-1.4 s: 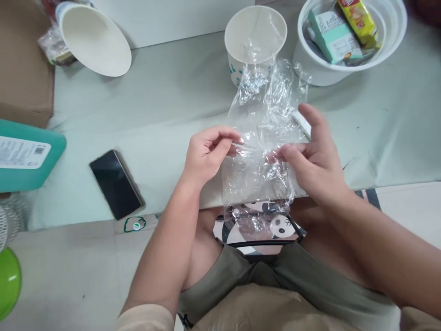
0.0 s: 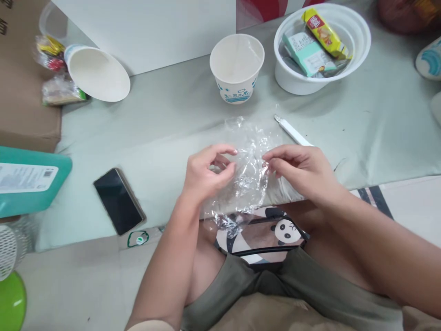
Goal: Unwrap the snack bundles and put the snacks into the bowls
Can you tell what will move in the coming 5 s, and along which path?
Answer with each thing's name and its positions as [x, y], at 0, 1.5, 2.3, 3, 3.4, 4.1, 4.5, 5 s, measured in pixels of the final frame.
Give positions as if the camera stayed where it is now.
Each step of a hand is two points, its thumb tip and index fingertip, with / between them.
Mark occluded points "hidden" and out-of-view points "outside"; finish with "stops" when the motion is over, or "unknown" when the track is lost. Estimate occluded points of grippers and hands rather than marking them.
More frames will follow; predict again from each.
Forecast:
clear plastic wrap sheet: [245, 173] [243, 188] [250, 163] [252, 148] [247, 163] [243, 177] [246, 177] [255, 169]
left hand: [232, 164]/[235, 154] [243, 185]/[245, 143] [239, 166]/[229, 135] [230, 154]/[224, 134] [243, 167]/[236, 154] [235, 161]/[234, 157] [238, 166]/[235, 146] [247, 164]/[254, 159]
right hand: [268, 161]/[261, 155] [255, 183]/[247, 156] [260, 167]/[265, 162] [263, 152]/[265, 150] [255, 168]/[256, 160] [268, 176]/[256, 182] [256, 190]/[250, 182] [251, 179]/[247, 175]

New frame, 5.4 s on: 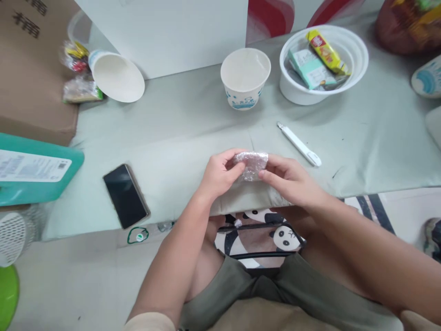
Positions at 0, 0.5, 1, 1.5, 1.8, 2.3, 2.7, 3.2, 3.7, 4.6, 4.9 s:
clear plastic wrap sheet: [251, 165] [251, 157] [243, 150] [260, 102] [242, 75] hidden hidden hidden hidden hidden hidden
snack bundle of green-edged cracker pack and brown packet: [82, 90] [82, 90] [82, 90] [82, 90] [82, 90] [82, 90] [75, 101] [89, 105] [202, 138] [238, 135] [244, 139]
clear plastic wrap sheet: [82, 88] [82, 88] [82, 88] [82, 88] [82, 88] [82, 88] [77, 100] [90, 105] [204, 138] [238, 135] [244, 140]
left hand: [248, 163]/[252, 155] [259, 155]/[244, 148] [252, 157]/[244, 156] [237, 163]/[227, 177] [225, 164]/[211, 180] [166, 151]/[162, 176] [108, 166]/[122, 176] [100, 170]/[114, 183] [135, 156]/[147, 167] [253, 137]/[218, 113] [258, 149]/[235, 123]
right hand: [254, 171]/[244, 166] [261, 160]/[256, 151] [248, 155]/[244, 154] [260, 93]/[274, 89] [243, 61]/[250, 61] [153, 63]/[158, 69] [79, 114]/[61, 108] [87, 130]/[79, 110] [188, 162]/[179, 134] [294, 148]/[298, 133] [287, 144]/[287, 145]

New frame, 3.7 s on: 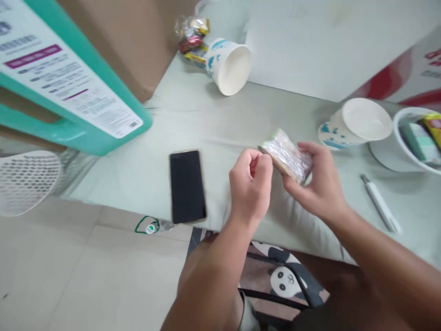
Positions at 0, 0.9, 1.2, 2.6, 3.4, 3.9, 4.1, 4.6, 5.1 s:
snack bundle of green-edged cracker pack and brown packet: [287, 156] [318, 167] [323, 174] [289, 142] [340, 191] [344, 207] [327, 194] [309, 175] [314, 174]
clear plastic wrap sheet: [287, 156] [316, 167] [321, 173] [288, 142] [339, 191] [372, 184] [349, 157] [323, 139] [311, 134]
white utility knife: [380, 204] [378, 195] [404, 198] [346, 215] [382, 208] [407, 203] stops
left hand: [273, 154]/[268, 169] [380, 183]/[325, 142] [373, 195]/[340, 158] [327, 150]/[300, 128] [390, 228]/[362, 169] [381, 234]/[367, 198] [370, 201]/[350, 182] [350, 170]/[329, 162] [362, 176]/[330, 160]
right hand: [281, 175]/[292, 147] [376, 203]/[380, 190] [399, 201]/[388, 201] [356, 221]/[345, 232] [383, 209]/[377, 207] [439, 189]/[428, 187] [438, 205]/[428, 195] [388, 219]/[380, 221] [387, 229]/[387, 227]

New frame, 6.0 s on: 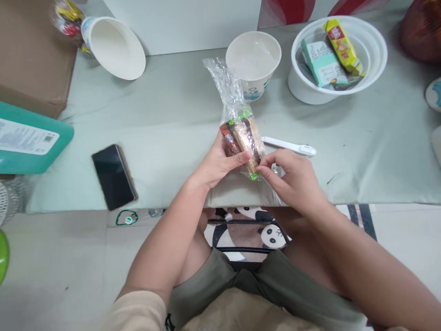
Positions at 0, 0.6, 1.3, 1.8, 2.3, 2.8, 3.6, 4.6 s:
snack bundle of green-edged cracker pack and brown packet: [245, 143] [240, 139] [231, 131] [225, 133] [235, 141] [260, 159] [263, 161] [241, 179]
clear plastic wrap sheet: [234, 103] [224, 101] [211, 97] [204, 99] [229, 103] [276, 130] [256, 141] [183, 170]
left hand: [255, 153]/[243, 130] [251, 148]/[238, 129] [240, 142]/[230, 125] [233, 145]/[226, 129] [236, 148]/[230, 132] [258, 164]/[260, 140] [228, 126]/[223, 142] [129, 98]/[136, 112]
right hand: [260, 166]/[262, 172] [265, 167]/[263, 172] [264, 166]/[270, 168] [272, 156]/[274, 161] [250, 198]/[247, 205] [250, 170]/[260, 149] [256, 158]/[269, 140] [259, 154]/[225, 160]

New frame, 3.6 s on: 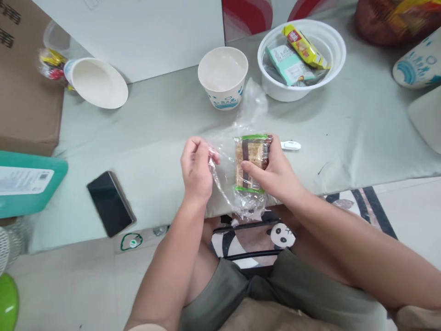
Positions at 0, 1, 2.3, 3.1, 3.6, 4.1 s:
snack bundle of green-edged cracker pack and brown packet: [252, 164] [232, 185] [345, 90] [308, 35] [322, 36] [322, 36]
clear plastic wrap sheet: [238, 147] [169, 187] [175, 167] [182, 165] [177, 169] [179, 172]
blue-patterned paper cup stuffed with plastic: [418, 64] [418, 64] [418, 64] [418, 64] [418, 64] outside
left hand: [207, 139]/[206, 153] [108, 131]/[113, 143] [127, 132]/[122, 143] [132, 133]/[125, 142] [131, 131]/[127, 139] [133, 130]/[130, 141]
right hand: [241, 163]/[252, 143] [241, 160]/[213, 169] [310, 100]/[326, 68] [300, 42]/[314, 33] [423, 71]/[407, 72] [408, 74]/[431, 62]

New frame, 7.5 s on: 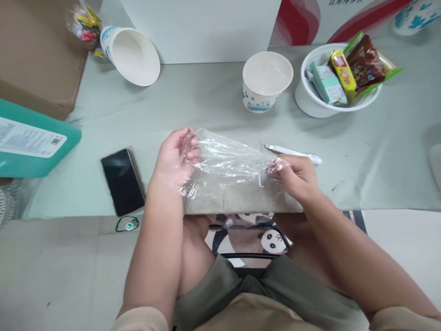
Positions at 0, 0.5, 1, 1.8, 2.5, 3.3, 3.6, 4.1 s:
clear plastic wrap sheet: [227, 170] [273, 128] [247, 149] [247, 159] [242, 165] [256, 155] [250, 160] [257, 158]
left hand: [184, 127]/[189, 132] [225, 129]/[250, 143] [206, 138]/[204, 137] [204, 140]/[204, 140] [210, 137]/[201, 145] [196, 126]/[189, 140] [201, 114]/[202, 133] [204, 137]/[189, 123]
right hand: [272, 157]/[272, 176] [293, 147]/[275, 165] [315, 134]/[282, 152] [294, 153]/[299, 134] [288, 167]/[288, 142] [333, 138]/[331, 122] [313, 150]/[312, 140] [324, 150]/[326, 158]

